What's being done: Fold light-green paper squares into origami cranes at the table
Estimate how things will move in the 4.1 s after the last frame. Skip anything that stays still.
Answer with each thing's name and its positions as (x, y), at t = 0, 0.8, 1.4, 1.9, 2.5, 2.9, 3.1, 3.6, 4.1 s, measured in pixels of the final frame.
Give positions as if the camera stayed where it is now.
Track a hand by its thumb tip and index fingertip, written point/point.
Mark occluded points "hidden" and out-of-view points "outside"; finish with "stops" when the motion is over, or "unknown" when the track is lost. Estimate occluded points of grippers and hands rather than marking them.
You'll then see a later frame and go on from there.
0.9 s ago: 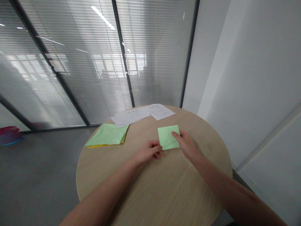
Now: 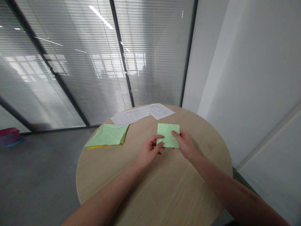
right hand: (172, 132)/(169, 132) (171, 134)/(168, 134) (166, 143)/(166, 135) (165, 143)/(166, 136) (164, 142)/(165, 137) (165, 141)/(165, 137) (165, 142)/(165, 138) (171, 132)/(166, 135) (167, 136)/(166, 137)

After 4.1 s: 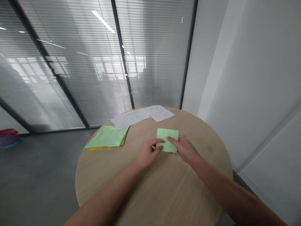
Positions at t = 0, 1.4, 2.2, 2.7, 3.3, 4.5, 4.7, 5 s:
folded light-green origami paper: (167, 140) (163, 151) (163, 151) (162, 151) (162, 150) (162, 154) (161, 154) (162, 150)
left hand: (162, 147)/(164, 143) (158, 144)/(158, 145) (156, 143)/(159, 143) (159, 145)/(159, 139) (158, 141)/(157, 148) (159, 145)/(158, 149) (159, 145)/(158, 149) (158, 142)/(157, 148)
right hand: (168, 138)/(166, 138) (163, 146)/(161, 145) (168, 143)/(164, 144) (164, 144)/(162, 142) (165, 142)/(162, 144) (163, 145)/(163, 147) (164, 143)/(164, 148) (166, 140)/(166, 144)

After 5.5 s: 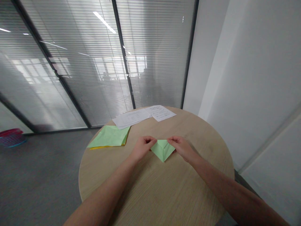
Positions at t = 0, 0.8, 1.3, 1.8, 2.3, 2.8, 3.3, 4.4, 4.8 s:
folded light-green origami paper: (163, 149) (161, 149) (162, 149) (161, 147) (162, 147) (162, 148) (163, 149) (163, 142) (163, 143)
left hand: (157, 140)/(157, 145) (154, 141)/(153, 143) (155, 140)/(154, 142) (154, 138)/(153, 140) (155, 139)/(155, 140) (156, 138)/(154, 143) (155, 140)/(154, 141) (160, 144)/(159, 138) (160, 144)/(159, 138)
right hand: (167, 141)/(167, 144) (167, 141)/(167, 143) (168, 139)/(168, 141) (168, 139)/(167, 138) (168, 138)/(167, 139) (168, 138)/(168, 141) (167, 139)/(167, 142) (167, 143)/(166, 133) (166, 145)/(165, 133)

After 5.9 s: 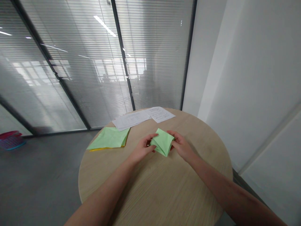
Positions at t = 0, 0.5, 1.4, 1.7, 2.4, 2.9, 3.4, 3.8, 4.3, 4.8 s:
folded light-green origami paper: (163, 142) (162, 141) (161, 148) (165, 146) (163, 146) (163, 149) (162, 155) (161, 160) (161, 165) (161, 164)
left hand: (156, 147)/(158, 135) (154, 146)/(157, 132) (155, 143)/(158, 136) (155, 140)/(161, 136) (159, 141)/(161, 140) (158, 141)/(157, 149) (160, 144)/(158, 147) (160, 144)/(160, 147) (157, 139)/(159, 139) (159, 141)/(160, 142)
right hand: (170, 142)/(166, 132) (171, 138)/(166, 133) (166, 143)/(164, 138) (168, 140)/(167, 140) (172, 137)/(164, 140) (165, 144)/(162, 140) (163, 149)/(160, 147) (162, 153)/(161, 154) (160, 158)/(161, 160) (160, 157)/(161, 159)

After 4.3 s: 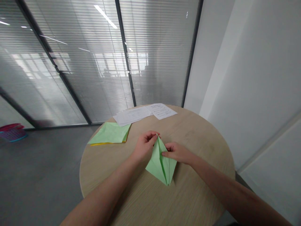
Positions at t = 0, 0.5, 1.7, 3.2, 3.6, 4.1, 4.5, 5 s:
folded light-green origami paper: (162, 162) (162, 161) (161, 164) (161, 145) (161, 146) (160, 146) (161, 147) (160, 144)
left hand: (159, 136)/(160, 136) (160, 137)/(161, 139) (159, 138)/(160, 136) (160, 141)/(160, 143) (161, 142)/(161, 144) (159, 141)/(156, 145) (160, 143)/(160, 144) (158, 140)/(157, 142)
right hand: (161, 155)/(162, 156) (161, 154)/(161, 155) (157, 155)/(156, 156) (162, 141)/(161, 143) (163, 143)/(162, 144) (164, 142)/(163, 145) (163, 142)/(165, 146) (166, 139)/(163, 141)

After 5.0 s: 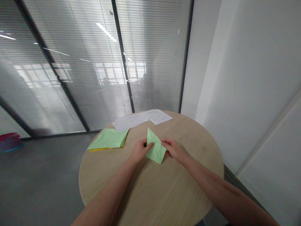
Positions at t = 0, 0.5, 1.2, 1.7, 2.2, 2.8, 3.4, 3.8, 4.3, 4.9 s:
folded light-green origami paper: (156, 148) (155, 147) (154, 142) (155, 140) (155, 143) (156, 145) (156, 146) (152, 142) stops
left hand: (154, 143)/(153, 146) (153, 143)/(153, 145) (153, 142)/(151, 143) (155, 151)/(161, 141) (154, 141)/(155, 140) (157, 142)/(158, 144) (159, 145)/(159, 145) (154, 140)/(155, 141) stops
right hand: (161, 143)/(159, 145) (160, 144)/(158, 144) (158, 150)/(156, 142) (160, 146)/(157, 141) (164, 141)/(166, 131) (163, 144)/(166, 144) (161, 145)/(163, 142) (159, 147)/(157, 146) (160, 153)/(156, 144) (162, 142)/(158, 142)

